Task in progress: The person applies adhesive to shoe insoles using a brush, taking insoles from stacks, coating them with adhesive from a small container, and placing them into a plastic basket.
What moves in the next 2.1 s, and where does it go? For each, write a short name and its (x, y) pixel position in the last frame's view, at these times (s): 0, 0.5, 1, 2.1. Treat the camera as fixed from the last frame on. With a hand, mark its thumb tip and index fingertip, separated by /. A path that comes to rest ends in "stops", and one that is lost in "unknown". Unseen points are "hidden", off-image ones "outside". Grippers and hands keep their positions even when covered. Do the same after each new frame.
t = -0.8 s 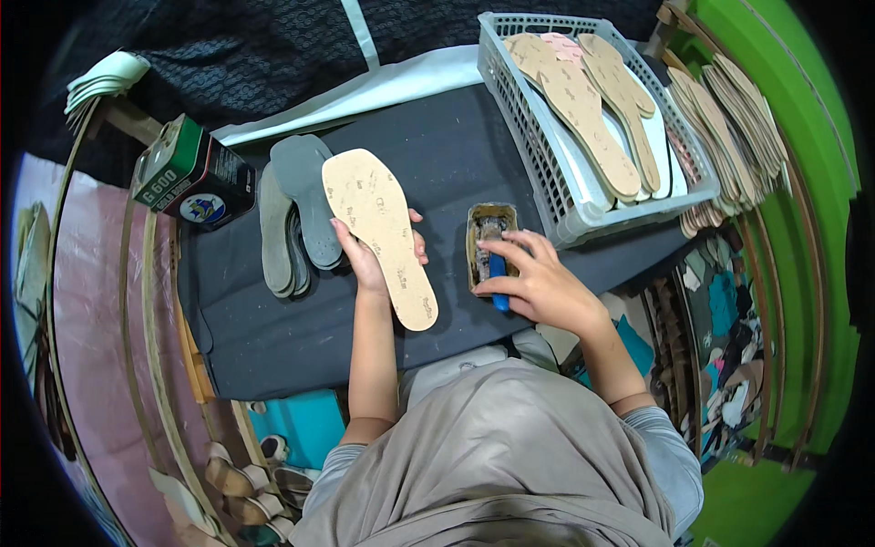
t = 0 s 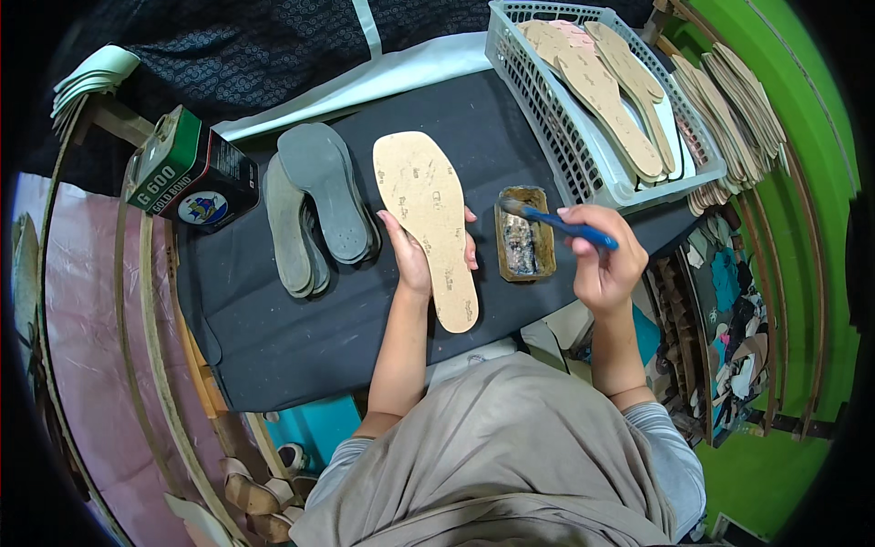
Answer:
tan shoe insole: (432, 226) (463, 236) (466, 229) (459, 235)
blue-handled glue brush: (556, 223) (502, 163) (458, 261) (519, 199)
left hand: (372, 214)/(458, 202) (405, 217)/(492, 231) (394, 217)/(471, 207) (396, 218)/(486, 228)
right hand: (554, 236)/(563, 219) (486, 204)/(501, 173) (474, 286)/(467, 260) (510, 245)/(524, 210)

